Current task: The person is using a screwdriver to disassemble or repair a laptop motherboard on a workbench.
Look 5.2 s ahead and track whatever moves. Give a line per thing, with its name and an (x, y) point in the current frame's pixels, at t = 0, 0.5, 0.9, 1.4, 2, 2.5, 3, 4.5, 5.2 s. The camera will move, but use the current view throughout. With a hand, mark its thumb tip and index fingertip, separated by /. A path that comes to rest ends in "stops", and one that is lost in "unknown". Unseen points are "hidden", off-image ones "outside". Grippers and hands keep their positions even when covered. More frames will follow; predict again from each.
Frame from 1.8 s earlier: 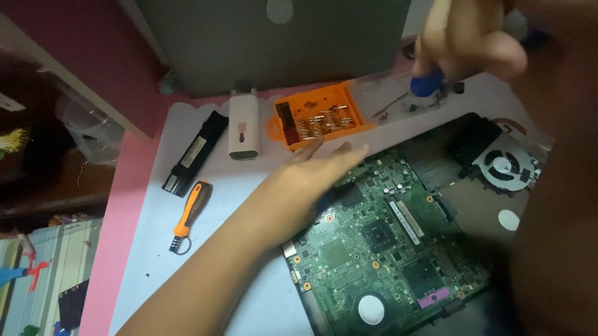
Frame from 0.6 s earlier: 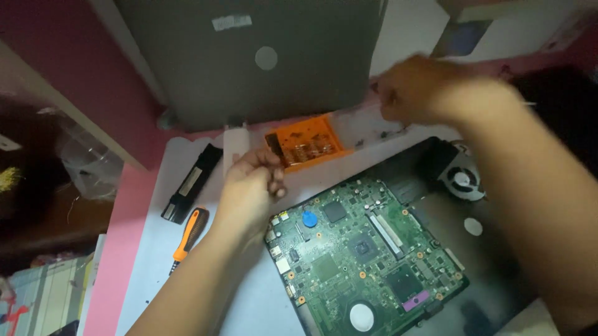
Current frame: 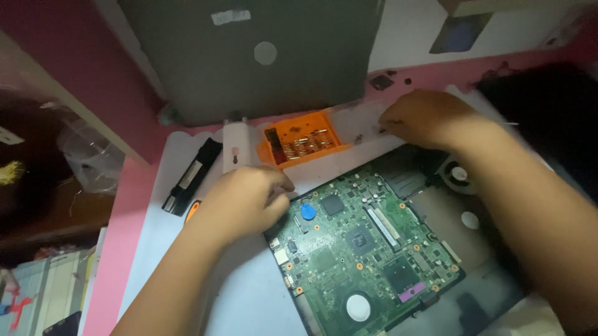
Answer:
left hand: (282, 197)/(287, 193) (306, 199)/(305, 204) (299, 196)/(298, 205) (299, 198)/(298, 203) (312, 198)/(307, 201) (314, 201)/(310, 198) (279, 235)/(268, 224) (275, 228)/(272, 215) (289, 216)/(283, 215)
right hand: (385, 119)/(390, 133) (392, 157)/(389, 152) (394, 163)/(389, 155) (390, 169)/(384, 162) (380, 185)/(376, 172) (375, 216)/(360, 183) (388, 198)/(377, 179) (420, 151)/(403, 130) (416, 174)/(405, 165)

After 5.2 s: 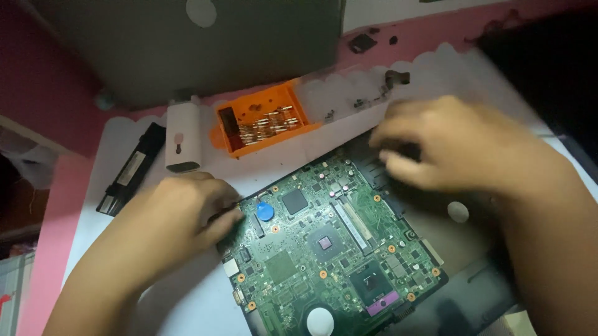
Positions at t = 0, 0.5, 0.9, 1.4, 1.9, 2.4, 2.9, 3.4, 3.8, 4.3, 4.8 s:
left hand: (235, 216)/(232, 214) (233, 213)/(228, 212) (235, 225)/(222, 224) (242, 212)/(231, 215) (235, 217)/(221, 219) (242, 216)/(220, 233) (265, 230)/(238, 213) (278, 227)/(247, 207) (274, 221)/(243, 209) (281, 229)/(247, 209) (277, 222)/(247, 207)
right hand: (387, 160)/(377, 148) (375, 203)/(397, 192) (385, 210)/(406, 203) (399, 186)/(421, 207) (401, 207)/(408, 202) (390, 204)/(415, 206) (387, 206)/(416, 208) (356, 181)/(378, 173) (359, 176)/(382, 177) (362, 184)/(381, 177) (361, 182)/(384, 179)

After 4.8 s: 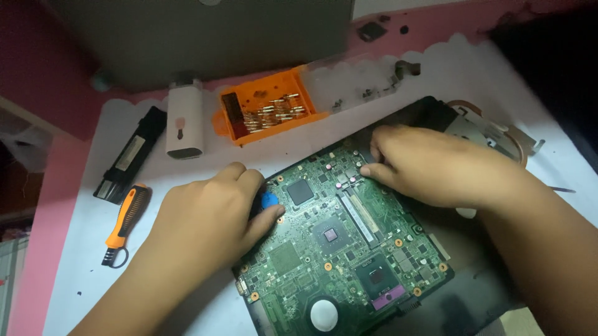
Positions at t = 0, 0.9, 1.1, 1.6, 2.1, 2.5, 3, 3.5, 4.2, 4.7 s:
left hand: (278, 212)/(247, 195) (284, 208)/(259, 191) (285, 207)/(263, 183) (283, 211)/(250, 198) (285, 229)/(239, 206) (278, 233)/(233, 210) (277, 224)/(233, 202) (275, 226)/(234, 203) (270, 239)/(224, 207) (273, 228)/(228, 203)
right hand: (365, 173)/(388, 170) (354, 155)/(369, 156) (353, 155)/(372, 157) (356, 157)/(372, 152) (356, 157)/(373, 159) (359, 159)/(377, 161) (362, 154)/(387, 166) (360, 157)/(383, 169) (361, 159)/(378, 161) (365, 156)/(384, 160)

